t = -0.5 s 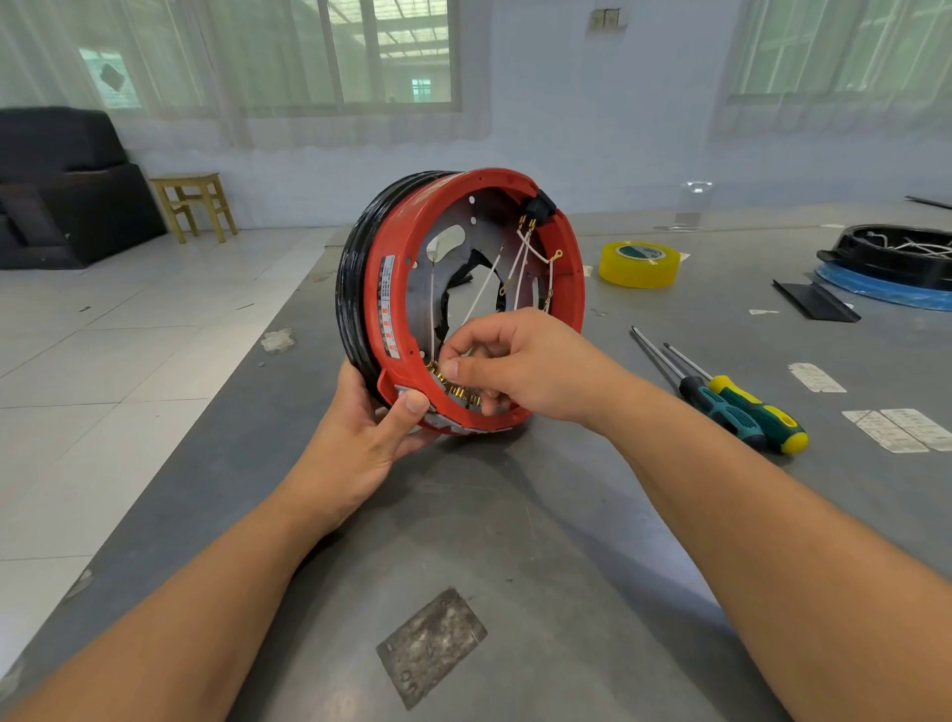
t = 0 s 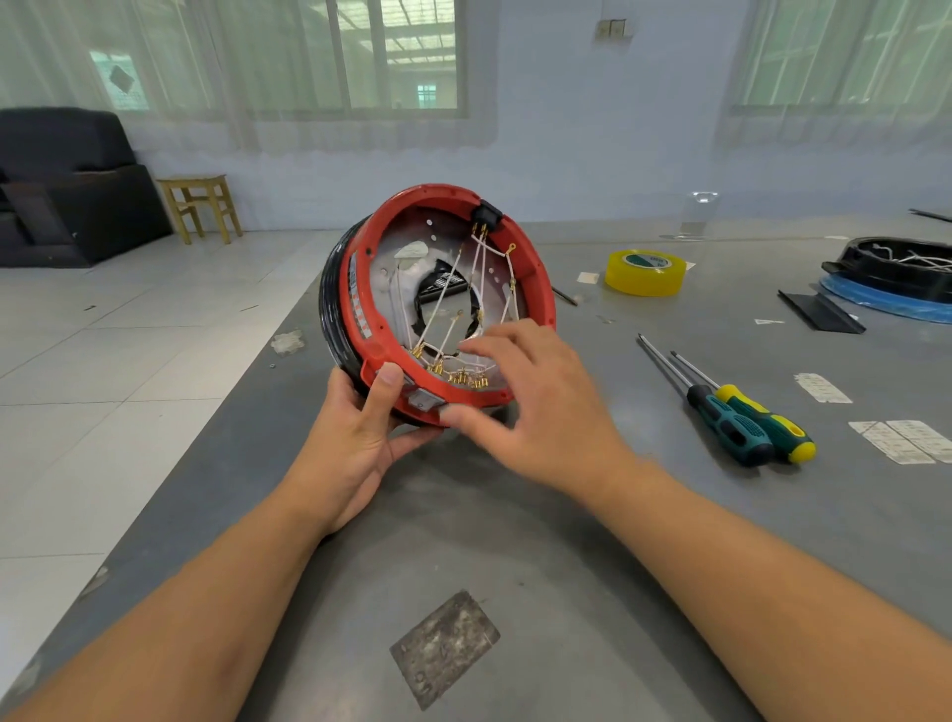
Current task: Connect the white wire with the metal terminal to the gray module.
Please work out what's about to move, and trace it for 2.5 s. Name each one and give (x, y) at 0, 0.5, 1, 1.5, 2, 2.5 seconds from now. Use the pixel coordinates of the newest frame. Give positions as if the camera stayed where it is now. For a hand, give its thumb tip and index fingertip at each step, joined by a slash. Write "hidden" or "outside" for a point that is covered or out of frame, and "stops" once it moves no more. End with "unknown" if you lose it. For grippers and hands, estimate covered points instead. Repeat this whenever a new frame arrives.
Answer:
red and black round housing with wires: (439, 302) (454, 308) (460, 308) (459, 309) (456, 372) (460, 395)
left hand: (402, 356)/(396, 351) (415, 362)/(367, 341) (440, 421)/(439, 364) (440, 420)/(437, 369) (457, 430)/(450, 390) (456, 433)/(452, 393)
right hand: (450, 402)/(466, 350) (453, 415)/(467, 359) (471, 429)/(471, 366) (478, 425)/(476, 374) (482, 432)/(467, 381) (642, 377)/(674, 360)

